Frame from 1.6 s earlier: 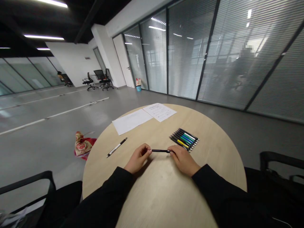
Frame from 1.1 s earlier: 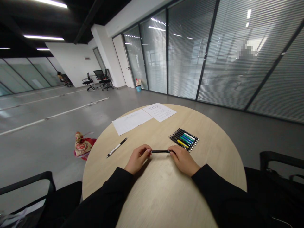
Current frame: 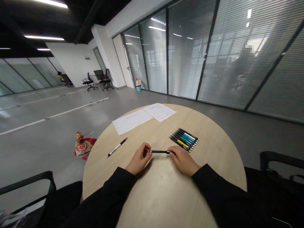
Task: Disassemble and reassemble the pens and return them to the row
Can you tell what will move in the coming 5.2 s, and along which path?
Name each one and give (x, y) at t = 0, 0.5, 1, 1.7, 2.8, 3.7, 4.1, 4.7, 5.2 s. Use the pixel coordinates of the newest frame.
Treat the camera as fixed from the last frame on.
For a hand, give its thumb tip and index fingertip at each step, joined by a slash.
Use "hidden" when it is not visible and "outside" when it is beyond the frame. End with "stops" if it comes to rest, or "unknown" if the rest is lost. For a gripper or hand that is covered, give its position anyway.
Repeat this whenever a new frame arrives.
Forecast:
black pen: (160, 152) (160, 151) (160, 152) (160, 152) (154, 152) (153, 151) (154, 153) (153, 152) (156, 153)
left hand: (152, 152)/(151, 151) (152, 151)/(151, 153) (152, 150)/(150, 158) (153, 150)/(151, 158) (153, 149)/(155, 151) (153, 148)/(155, 152) (155, 149)/(156, 154) (153, 148)/(155, 152) (154, 149)/(152, 156)
right hand: (170, 153)/(167, 153) (171, 152)/(167, 153) (170, 152)/(167, 153) (171, 152)/(167, 153) (160, 170)/(158, 170) (159, 171)/(158, 172) (159, 174)/(159, 174) (161, 170)/(159, 171) (165, 161)/(163, 155)

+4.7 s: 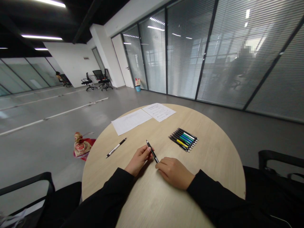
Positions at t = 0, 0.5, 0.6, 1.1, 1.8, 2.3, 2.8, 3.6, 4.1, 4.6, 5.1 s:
black pen: (152, 152) (156, 153) (156, 153) (167, 147) (176, 145) (176, 145) (175, 144) (176, 145) stops
white pen with black grip: (116, 148) (116, 148) (116, 148) (116, 148) (116, 148) (116, 148) (116, 148) (116, 148) (116, 148) (116, 148) (124, 140)
left hand: (152, 148)/(154, 152) (154, 149)/(151, 156) (154, 150)/(151, 157) (153, 150)/(151, 148) (154, 152)/(153, 152) (154, 152)/(153, 152) (154, 152)/(153, 152) (154, 152)/(153, 153) (154, 152)/(153, 153) (153, 150)/(152, 152) (124, 146)/(124, 140)
right hand: (160, 169)/(159, 171) (165, 161)/(162, 155) (165, 161)/(164, 157) (174, 154)/(174, 154) (183, 151)/(184, 151) (184, 150)/(183, 151) (183, 150)/(182, 150) (184, 150)/(183, 150) (184, 150)/(183, 149) (183, 149)/(183, 149) (166, 164)/(168, 167)

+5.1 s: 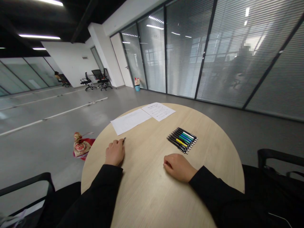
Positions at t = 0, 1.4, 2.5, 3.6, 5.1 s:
white pen with black grip: (123, 140) (155, 150) (160, 145) (160, 148) (159, 149)
left hand: (123, 145)/(123, 140) (152, 149)/(150, 149) (151, 148)/(149, 148) (149, 146)/(146, 155) (146, 144)/(146, 153)
right hand: (166, 164)/(167, 167) (163, 153)/(160, 152) (171, 144)/(169, 143) (171, 144)/(172, 151) (169, 150)/(167, 150)

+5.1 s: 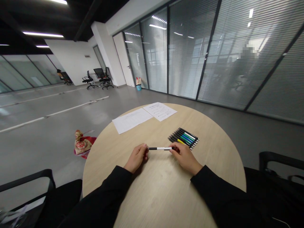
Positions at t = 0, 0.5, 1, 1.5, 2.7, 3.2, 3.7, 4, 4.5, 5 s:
white pen with black grip: (161, 148) (162, 148) (162, 149) (162, 149) (162, 148) (163, 146) (164, 147) (164, 148) (163, 148) (167, 145)
thin ink refill: hidden hidden hidden hidden hidden hidden hidden hidden (150, 147) (141, 137)
left hand: (148, 143)/(148, 153) (152, 148)/(150, 149) (153, 149)/(151, 146) (150, 146)/(150, 146) (150, 146)/(147, 147) (148, 148)/(148, 147) (148, 153)/(150, 153) (150, 151)/(149, 150) (149, 147)/(149, 150) (135, 139)/(134, 142)

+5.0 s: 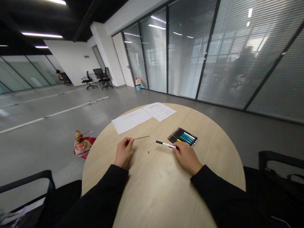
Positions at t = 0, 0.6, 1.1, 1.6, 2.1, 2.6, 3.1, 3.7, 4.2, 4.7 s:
thin ink refill: (141, 137) (151, 146) (159, 150) (167, 143) (165, 148) (162, 151) (161, 152) (161, 152) (162, 155) (161, 155)
left hand: (134, 139)/(134, 142) (146, 145)/(145, 149) (150, 148)/(149, 152) (142, 143)/(140, 146) (145, 147)/(144, 149) (145, 151)/(145, 152) (140, 150)/(145, 145) (149, 152)/(153, 147) (154, 155)/(157, 153) (153, 154)/(154, 157)
right hand: (174, 147)/(172, 148) (172, 152)/(171, 153) (170, 152)/(169, 154) (176, 146)/(175, 149) (173, 150)/(173, 152) (170, 154)/(171, 156) (171, 149)/(172, 151) (173, 151)/(171, 152) stops

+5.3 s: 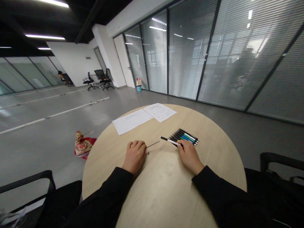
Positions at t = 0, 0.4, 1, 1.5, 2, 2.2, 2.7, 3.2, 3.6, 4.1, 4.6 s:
white pen with black grip: (171, 141) (171, 141) (173, 143) (164, 152) (169, 145) (170, 143) (167, 146) (164, 150) stops
thin ink refill: (152, 144) (150, 142) (154, 147) (151, 151) hidden hidden hidden hidden hidden hidden hidden
left hand: (147, 149)/(147, 150) (144, 147)/(144, 148) (146, 149)/(147, 151) (151, 152)/(153, 151) (144, 152)/(149, 146) (148, 154)/(152, 150) (149, 153)/(149, 155) (146, 149)/(148, 150) (147, 149)/(148, 151) (148, 151)/(151, 152) (150, 151)/(151, 152)
right hand: (179, 145)/(176, 145) (179, 145)/(176, 145) (182, 142)/(178, 142) (172, 154)/(168, 153) (175, 150)/(172, 149) (175, 150)/(172, 150) (173, 152)/(171, 151) stops

